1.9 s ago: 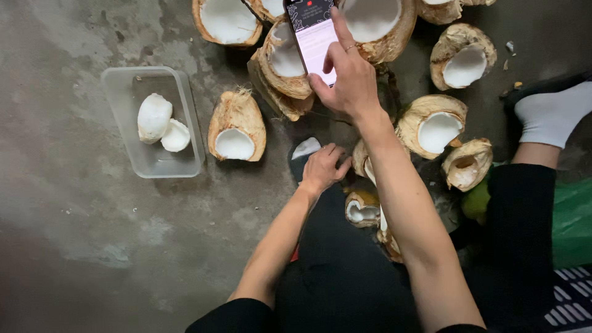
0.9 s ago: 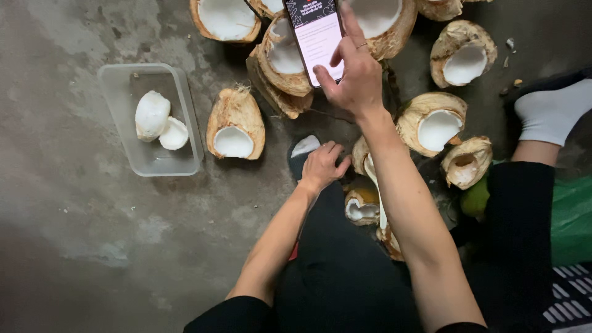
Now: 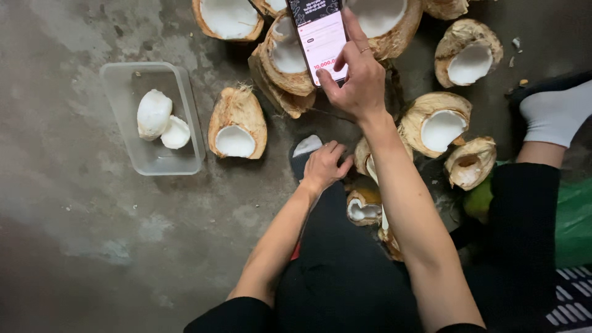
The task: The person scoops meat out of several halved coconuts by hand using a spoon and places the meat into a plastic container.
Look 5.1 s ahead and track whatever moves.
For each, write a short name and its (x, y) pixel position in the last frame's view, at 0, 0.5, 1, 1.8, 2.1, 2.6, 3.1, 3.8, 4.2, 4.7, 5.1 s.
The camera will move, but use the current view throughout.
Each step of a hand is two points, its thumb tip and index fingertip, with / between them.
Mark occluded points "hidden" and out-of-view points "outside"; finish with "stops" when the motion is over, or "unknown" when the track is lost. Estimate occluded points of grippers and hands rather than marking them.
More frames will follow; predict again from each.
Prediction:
black smartphone: (322, 37) (321, 38) (316, 26) (321, 55) (331, 48) stops
right hand: (318, 67)/(341, 70) (314, 71)/(346, 73) (317, 68)/(331, 33) (354, 50)/(312, 18) (389, 79)/(414, 36) (401, 182)/(409, 174) (349, 127)/(355, 117) (337, 115)/(345, 114) (359, 159)/(362, 162) (382, 192)/(389, 189) (378, 191)/(388, 181)

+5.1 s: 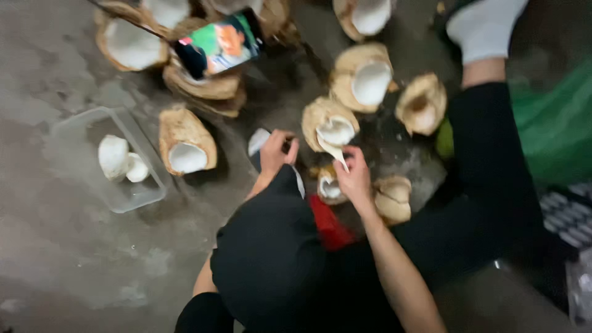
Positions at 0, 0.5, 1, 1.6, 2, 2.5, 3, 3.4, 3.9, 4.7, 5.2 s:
white plastic spoon: (337, 153) (334, 151) (334, 152) (334, 153) (334, 152) (335, 152) (334, 152) (334, 152) (341, 159) (352, 153) (325, 158)
round pale coconut half: (329, 125) (329, 125) (329, 125) (329, 125) (329, 125) (329, 125) (329, 125) (329, 125) (340, 124) (344, 131) (332, 127)
white coconut meat piece: (337, 131) (337, 131) (337, 131) (337, 131) (337, 131) (337, 131) (337, 131) (337, 131) (337, 131) (346, 134) (300, 141)
left hand: (297, 139)/(294, 137) (290, 78)/(281, 56) (292, 81)/(276, 56) (294, 76)/(278, 60) (296, 74)/(281, 58) (294, 70)/(280, 56) (292, 74)/(277, 57) (294, 78)/(281, 60) (330, 124)/(332, 99) (324, 117)/(337, 109) (312, 148)/(304, 125)
right hand: (337, 163)/(344, 151) (334, 166)/(341, 153) (333, 165)/(340, 154) (332, 164)/(339, 154) (332, 165)/(339, 154) (334, 164)/(340, 153) (333, 165)/(340, 154) (333, 165)/(339, 153) (341, 165)/(348, 152) (355, 166)/(357, 147) (329, 180)/(329, 152)

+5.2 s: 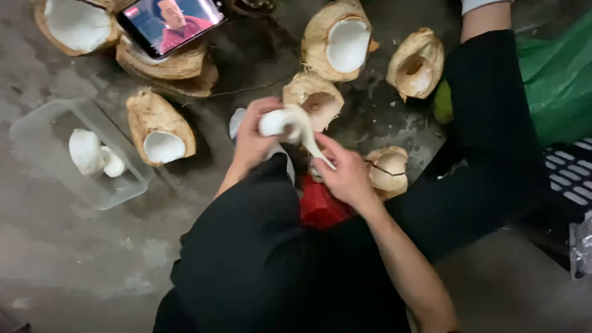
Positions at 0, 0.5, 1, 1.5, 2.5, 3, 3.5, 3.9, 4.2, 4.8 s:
white plastic spoon: (308, 141) (380, 90) (359, 93) (372, 79) (319, 114) (333, 112) (330, 116) (324, 119) (323, 119) (321, 110)
round pale coconut half: (314, 102) (314, 102) (315, 103) (339, 120) (306, 87) stops
white coconut meat piece: (280, 123) (80, 176) (69, 122) stops
large yellowish coconut half: (338, 41) (338, 41) (338, 41) (334, 56) (272, 83) (290, 81) (293, 72) (297, 74) (298, 74) (304, 73)
white coconut meat piece: (348, 45) (348, 45) (348, 45) (340, 55) (278, 81) (300, 81) (303, 73) (308, 74) (310, 76) (317, 75)
left hand: (293, 131)/(282, 105) (78, 182)/(67, 181) (298, 97)/(291, 74) (325, 80)/(296, 60) (278, 110)/(239, 73) (297, 111)/(262, 83) (289, 95)/(260, 72) (291, 99)/(266, 74) (296, 99)/(269, 77) (299, 96)/(281, 75)
right hand: (315, 163)/(313, 133) (366, 121)/(378, 111) (337, 105)/(346, 99) (357, 111)/(362, 98) (316, 137)/(324, 121) (332, 114)/(339, 105) (325, 119)/(328, 112) (317, 116)/(323, 109) (313, 116)/(317, 109) (316, 110)/(331, 101)

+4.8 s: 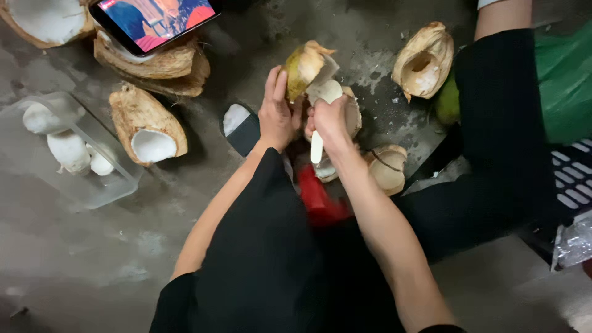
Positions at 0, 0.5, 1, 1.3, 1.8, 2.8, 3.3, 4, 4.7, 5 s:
white plastic spoon: (324, 104) (325, 96) (333, 79) (337, 77) (319, 96) (323, 103) (314, 81) (303, 55) (373, 106) (372, 109)
large yellowish coconut half: (310, 72) (315, 70) (309, 62) (304, 74) (287, 89) (307, 91) (295, 79) (292, 70) (357, 77) (365, 81)
white coconut meat piece: (325, 74) (331, 74) (326, 63) (321, 78) (298, 88) (312, 99) (300, 81) (296, 71) (354, 90) (361, 96)
left hand: (302, 92)/(284, 72) (303, 97)/(296, 73) (300, 96)/(286, 55) (301, 92)/(288, 45) (286, 110)/(278, 55) (292, 84)/(283, 60) (284, 55)/(277, 48) (294, 30)/(291, 26) (335, 81)/(325, 51) (356, 89)/(339, 53)
right hand: (318, 105)/(334, 94) (324, 98)/(353, 85) (334, 83)/(348, 65) (330, 82)/(349, 57) (311, 109)/(329, 88) (321, 107)/(338, 87) (323, 86)/(327, 66) (323, 54)/(316, 45) (367, 111)/(379, 101) (367, 142)/(379, 114)

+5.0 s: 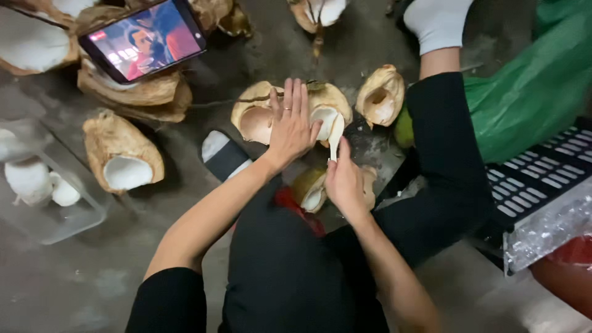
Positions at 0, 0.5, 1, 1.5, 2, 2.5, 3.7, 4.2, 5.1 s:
white plastic spoon: (336, 135) (342, 130) (342, 135) (342, 122) (335, 117) (341, 119) (339, 132) (311, 148) (319, 141)
white coconut meat piece: (326, 123) (328, 118) (326, 122) (330, 118) (326, 123) (327, 124) (322, 127) (320, 130) (332, 112)
left hand: (321, 118)/(305, 87) (314, 110)/(314, 79) (317, 102)/(322, 74) (324, 102)/(319, 72) (325, 103)/(325, 73) (328, 102)/(328, 73) (326, 108)/(332, 79) (320, 110)/(331, 82) (325, 106)/(320, 73)
right hand: (333, 164)/(343, 140) (349, 151)/(343, 132) (348, 145)/(346, 129) (340, 147)/(343, 127) (364, 126)/(341, 118) (360, 131)/(360, 138) (343, 133)/(344, 127) (319, 153)/(318, 151) (317, 146)/(338, 127)

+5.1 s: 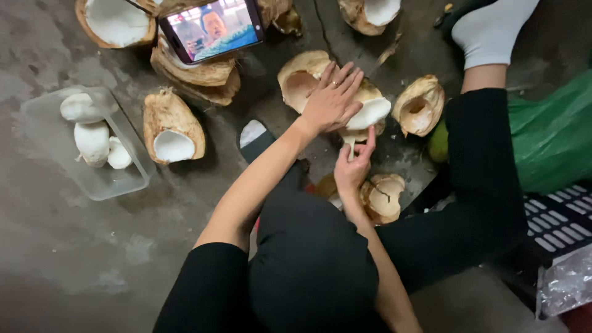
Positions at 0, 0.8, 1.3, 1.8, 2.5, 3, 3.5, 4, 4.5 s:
white plastic spoon: (352, 141) (331, 143) outside outside (395, 94) (393, 91) (390, 87) (362, 105) (362, 112)
round pale coconut half: (304, 80) (304, 80) (304, 80) (304, 80) (304, 80) (413, 105) (431, 93) stops
large yellowish coconut half: (364, 106) (363, 106) (363, 106) (363, 106) (363, 106) (459, 94) (469, 59) stops
white coconut meat piece: (369, 114) (302, 105) (115, 154) (109, 144) stops
tapered orange-tan coconut half: (173, 128) (173, 128) (173, 128) (173, 128) (173, 128) (173, 128) (173, 128) (182, 127) (197, 156)
left hand: (364, 106)/(363, 74) (291, 120)/(295, 111) (105, 177)/(96, 167) (179, 168)/(173, 170) (245, 150)/(237, 144) (285, 135)/(281, 133) (197, 156)/(207, 157) (166, 139)/(159, 143) (207, 172)/(192, 170)
right hand: (350, 145)/(374, 128) (345, 157)/(353, 163) outside outside (370, 117)/(399, 97) (356, 110)/(368, 90) (363, 111)/(382, 90) (373, 117)/(372, 107) (368, 126)/(367, 123)

